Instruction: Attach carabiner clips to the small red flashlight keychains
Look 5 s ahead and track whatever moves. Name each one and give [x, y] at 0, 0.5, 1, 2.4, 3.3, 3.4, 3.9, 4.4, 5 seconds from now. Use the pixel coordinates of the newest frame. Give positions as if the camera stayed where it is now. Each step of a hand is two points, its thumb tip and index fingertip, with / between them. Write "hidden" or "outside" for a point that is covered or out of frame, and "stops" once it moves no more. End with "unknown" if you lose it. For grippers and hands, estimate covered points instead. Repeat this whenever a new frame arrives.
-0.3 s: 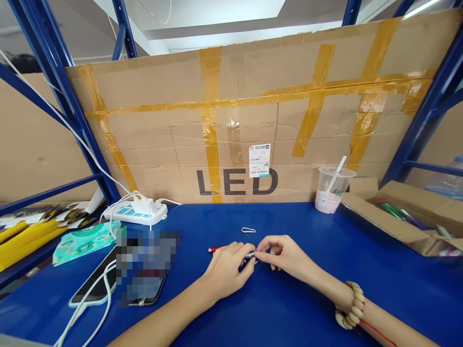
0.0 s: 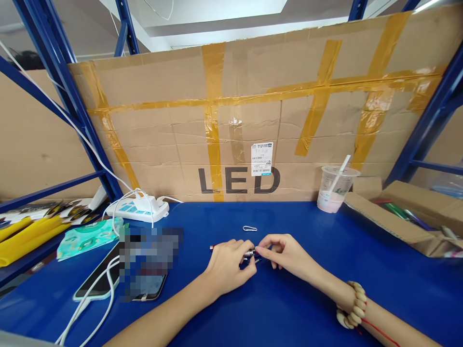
left hand: [249, 257]/[250, 257] [245, 257]/[243, 258] [245, 261]/[240, 264] [245, 249]/[247, 248] [255, 253]/[263, 253] [254, 253]/[262, 254] [252, 249]/[259, 252] [253, 251]/[260, 254] [254, 253]/[261, 255]

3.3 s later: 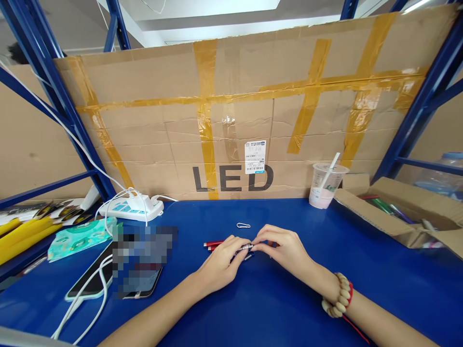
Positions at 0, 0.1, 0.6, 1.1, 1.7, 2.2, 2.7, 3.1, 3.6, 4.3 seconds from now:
left hand: [247, 249]/[254, 249] [245, 249]/[253, 249] [244, 246]/[251, 248] [245, 247]/[252, 249] [246, 249]/[253, 251] [246, 253]/[250, 253] [246, 255]/[250, 254] [246, 254]/[251, 253] [247, 252]/[251, 246] [246, 259]/[250, 257]
right hand: [254, 244]/[253, 246] [253, 245]/[253, 246] [251, 245]/[251, 247] [249, 246]/[253, 250] [249, 246]/[254, 251] [248, 249]/[254, 253] [249, 251]/[254, 255] [248, 248]/[255, 254] [248, 246]/[254, 249] [250, 254]/[260, 266]

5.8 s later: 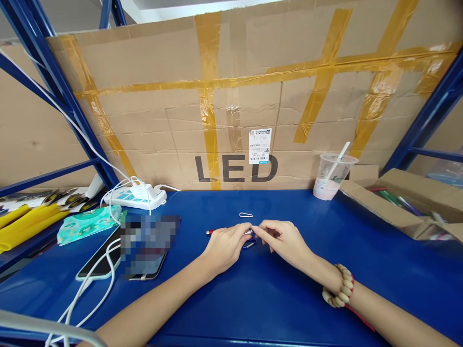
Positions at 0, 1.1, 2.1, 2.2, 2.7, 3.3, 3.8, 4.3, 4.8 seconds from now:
left hand: [248, 232]/[251, 230] [246, 233]/[249, 230] [249, 239]/[252, 239] [249, 238]/[252, 238] [247, 232]/[251, 231] [248, 235]/[251, 232] [248, 236]/[254, 235] [245, 243]/[256, 235] [244, 241]/[259, 229]
right hand: [253, 229]/[261, 241] [258, 232]/[253, 230] [259, 233]/[254, 233] [259, 232]/[254, 232] [258, 232]/[254, 229] [257, 232]/[256, 233] [256, 232]/[256, 233] [254, 237]/[256, 240] [251, 242]/[257, 245]

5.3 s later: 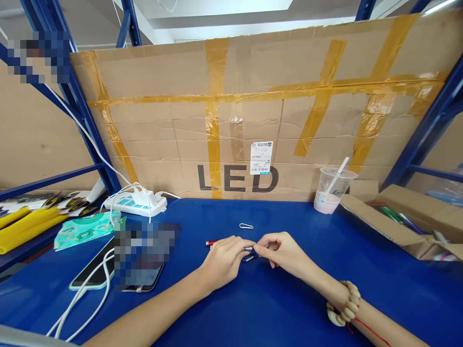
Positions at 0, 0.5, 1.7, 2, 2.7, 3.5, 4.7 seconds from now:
left hand: [245, 249]/[256, 247] [247, 250]/[255, 246] [250, 258]/[253, 261] [249, 257]/[253, 258] [251, 254]/[258, 246] [250, 251]/[254, 251] [250, 253]/[255, 252]
right hand: [252, 251]/[256, 254] [252, 247]/[257, 254] [255, 254]/[256, 263] stops

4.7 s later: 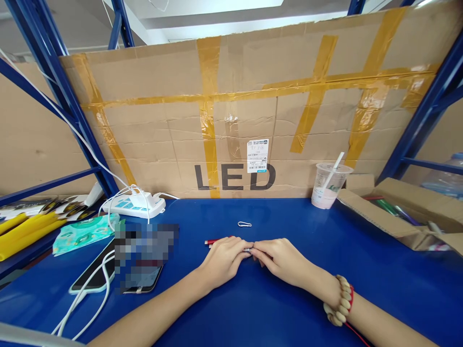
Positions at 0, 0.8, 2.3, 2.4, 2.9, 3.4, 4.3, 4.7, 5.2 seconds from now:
right hand: [252, 249]/[257, 262] [252, 249]/[256, 261] [252, 246]/[260, 259] [252, 247]/[260, 259] [251, 246]/[261, 259] [251, 249]/[261, 258] [255, 244]/[250, 241] [256, 244]/[252, 246] [254, 244]/[251, 247]

